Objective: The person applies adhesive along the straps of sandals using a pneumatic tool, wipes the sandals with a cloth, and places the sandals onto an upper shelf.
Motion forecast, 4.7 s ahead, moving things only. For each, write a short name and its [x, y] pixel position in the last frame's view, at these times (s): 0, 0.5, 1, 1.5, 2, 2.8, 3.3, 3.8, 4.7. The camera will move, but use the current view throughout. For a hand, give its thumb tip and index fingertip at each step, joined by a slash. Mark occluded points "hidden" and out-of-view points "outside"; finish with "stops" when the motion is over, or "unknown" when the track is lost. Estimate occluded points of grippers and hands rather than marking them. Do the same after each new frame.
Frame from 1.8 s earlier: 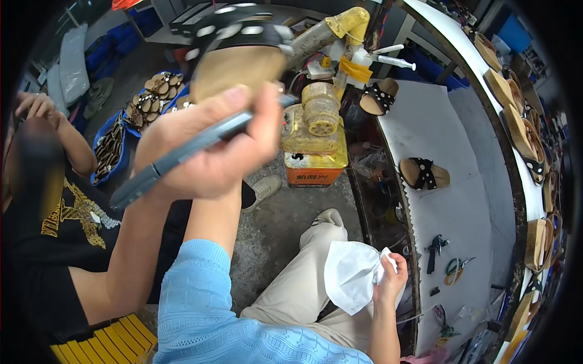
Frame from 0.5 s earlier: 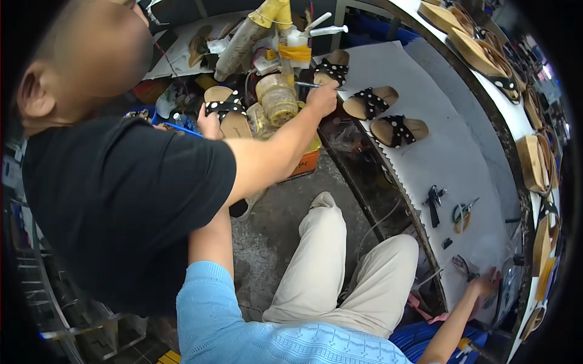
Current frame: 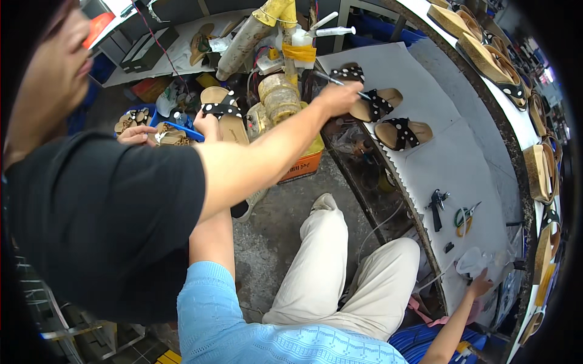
black polka-dot cross-strap sandal: [223, 115] [205, 104] [216, 114] [214, 119] [213, 124] [217, 137] [328, 246] [393, 325] [404, 293]
green pneumatic glue gun with hose: [437, 207] [437, 207] [437, 207] [437, 207] [437, 207] [437, 207] [437, 207] [437, 207] [471, 277]
left hand: [333, 93]/[329, 94] [271, 132]/[268, 127] [204, 107]/[201, 97] [199, 116]/[193, 101] [189, 115]/[185, 113] [187, 133]/[186, 123] [280, 214]/[345, 200] [398, 295]/[434, 291] [386, 251]/[433, 254]
right hand: [485, 263]/[489, 274] [487, 264]/[498, 273] [462, 257]/[471, 251] [234, 151]/[247, 136] [233, 150]/[237, 140] [238, 164]/[243, 151] [349, 284]/[340, 273] [454, 256]/[455, 251] [461, 279]/[463, 278]

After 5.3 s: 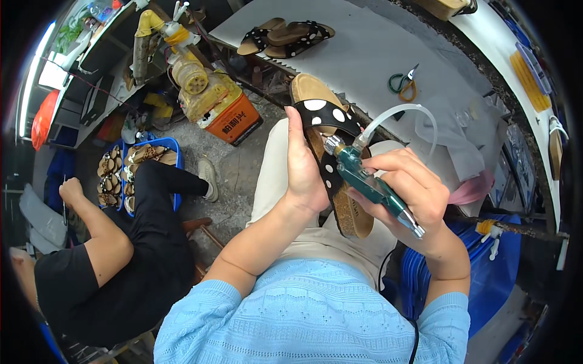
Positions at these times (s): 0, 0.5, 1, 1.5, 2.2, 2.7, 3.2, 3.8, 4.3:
black polka-dot cross-strap sandal: [328, 146] [323, 143] [327, 146] [314, 149] [326, 175] [326, 177] [323, 170] [331, 152] [327, 114]
green pneumatic glue gun with hose: [366, 180] [341, 183] [335, 187] [393, 208] [393, 198] [392, 204] [399, 200] [391, 223] [455, 219]
left hand: [281, 110]/[347, 107] [277, 118]/[341, 115] [286, 116]/[345, 120] [256, 104]/[328, 98] [281, 111]/[369, 116] [285, 112]/[370, 116] [279, 107]/[363, 113] [278, 102]/[358, 110] [269, 90]/[326, 91]
right hand: [357, 193]/[381, 187] [339, 208]/[360, 186] [346, 207]/[356, 188] [370, 226]/[398, 221] [381, 204]/[403, 205] [381, 212]/[406, 219] [381, 210]/[403, 207] [379, 230]/[398, 232] [440, 218]/[441, 214]

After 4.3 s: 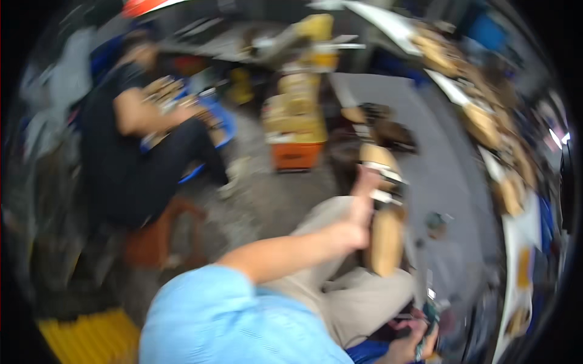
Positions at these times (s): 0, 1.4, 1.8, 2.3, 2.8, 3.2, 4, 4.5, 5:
black polka-dot cross-strap sandal: [383, 209] [527, 201] [527, 201] [527, 201] hidden hidden hidden hidden hidden
black polka-dot cross-strap sandal: [387, 129] [387, 129] [387, 129] [387, 129] [377, 130] [399, 169] [401, 201] [409, 208] [409, 211]
green pneumatic glue gun with hose: [427, 323] [426, 363] outside [439, 345] hidden hidden [406, 292] [402, 284] [397, 293]
left hand: [370, 171]/[395, 194] [529, 267]/[530, 231] [524, 285]/[528, 264] [460, 198]/[458, 195] [373, 122]/[368, 119] [380, 191]/[395, 168] [382, 177]/[417, 199] [388, 194]/[419, 205] [383, 189]/[419, 203]
right hand: [418, 319]/[417, 317] outside/[422, 358] outside [440, 347]/[426, 345] [432, 275]/[459, 268] [452, 293]/[456, 296] [389, 291]/[412, 298] [388, 297]/[411, 292] [388, 310]/[407, 303]

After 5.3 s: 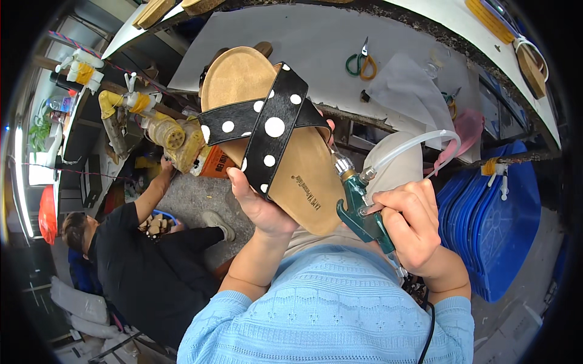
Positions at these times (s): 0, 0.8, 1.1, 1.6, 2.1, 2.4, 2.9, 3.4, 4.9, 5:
black polka-dot cross-strap sandal: [272, 140] [294, 126] [293, 123] [295, 128] [298, 131] [297, 132] [291, 155] [301, 164] [311, 152] [313, 149]
green pneumatic glue gun with hose: [363, 212] [354, 215] [318, 241] [313, 234] [327, 240] [338, 237] [421, 187] [390, 161] [384, 202] [357, 205]
left hand: [212, 171]/[288, 107] [233, 137]/[293, 101] [221, 135]/[321, 89] [224, 137]/[316, 88] [227, 132]/[322, 92] [228, 138]/[295, 99] [223, 121]/[311, 93] [230, 121]/[317, 89] [247, 106]/[321, 97] [258, 105]/[326, 101]
right hand: [372, 234]/[386, 214] [351, 238]/[368, 222] [339, 249]/[348, 233] [335, 254]/[348, 233] [353, 258]/[362, 247] [360, 252]/[369, 238] [393, 206]/[419, 195] [373, 171]/[390, 163] [364, 233]/[389, 207] [344, 231]/[373, 206]

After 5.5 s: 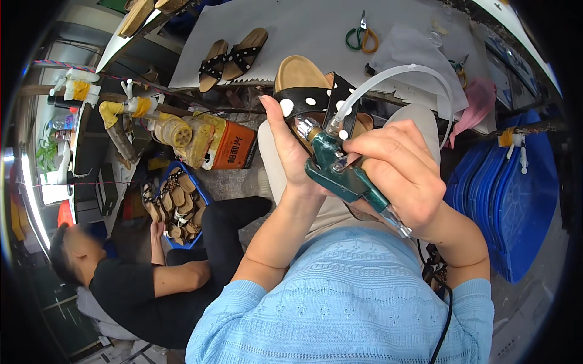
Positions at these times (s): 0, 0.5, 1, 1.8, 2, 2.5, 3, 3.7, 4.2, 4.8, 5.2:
black polka-dot cross-strap sandal: [319, 123] [321, 124] [302, 122] outside outside outside outside hidden hidden hidden hidden
black polka-dot cross-strap sandal: [213, 66] [213, 66] [213, 66] [213, 66] [213, 66] [213, 66] [283, 109] [323, 170] [298, 173] [296, 171] [295, 167]
green pneumatic glue gun with hose: [342, 173] [342, 179] [388, 185] [512, 164] [487, 142] [439, 116] [472, 169] [401, 229] [373, 211] [372, 219] [384, 208]
left hand: [249, 105]/[319, 85] [259, 99]/[325, 87] [232, 106]/[274, 74] unknown
right hand: [346, 195]/[367, 170] [347, 195]/[368, 181] [368, 199]/[395, 186] [522, 184]/[499, 185] [502, 156]/[482, 163] [459, 111]/[440, 131] [492, 176]/[468, 174] [383, 245]/[408, 231] [368, 227]/[385, 215] [378, 238]/[390, 222] [376, 228]/[395, 219]

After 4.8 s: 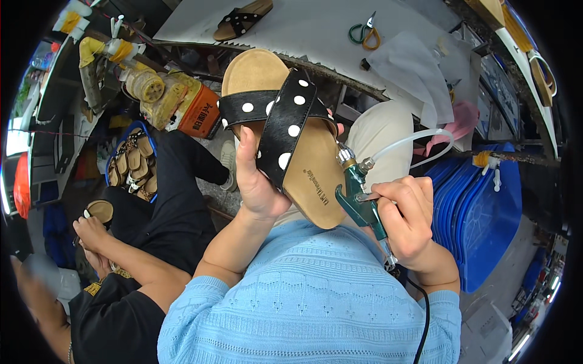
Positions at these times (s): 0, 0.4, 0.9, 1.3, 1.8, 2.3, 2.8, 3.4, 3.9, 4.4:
black polka-dot cross-strap sandal: [284, 136] [284, 132] [290, 100] [284, 99] [286, 103] [287, 102] [283, 121] [292, 131] [289, 131] [293, 121]
green pneumatic glue gun with hose: [361, 200] [376, 190] [322, 215] [306, 214] [314, 222] [324, 225] [407, 166] [373, 143] [385, 138] [398, 157]
left hand: [228, 125]/[305, 96] [217, 127]/[303, 92] [211, 107]/[300, 67] [202, 111]/[306, 62] [202, 112]/[316, 70] [198, 114]/[299, 66] [208, 81]/[313, 56] [206, 90]/[312, 53] [208, 90]/[310, 56] [219, 81]/[300, 57]
right hand: [363, 221]/[381, 205] [364, 210]/[388, 202] [339, 228]/[351, 208] [326, 233]/[340, 214] [337, 240]/[351, 228] [351, 240]/[362, 224] [378, 180]/[412, 176] [357, 157]/[384, 147] [364, 144]/[377, 142] [369, 168]/[386, 158]

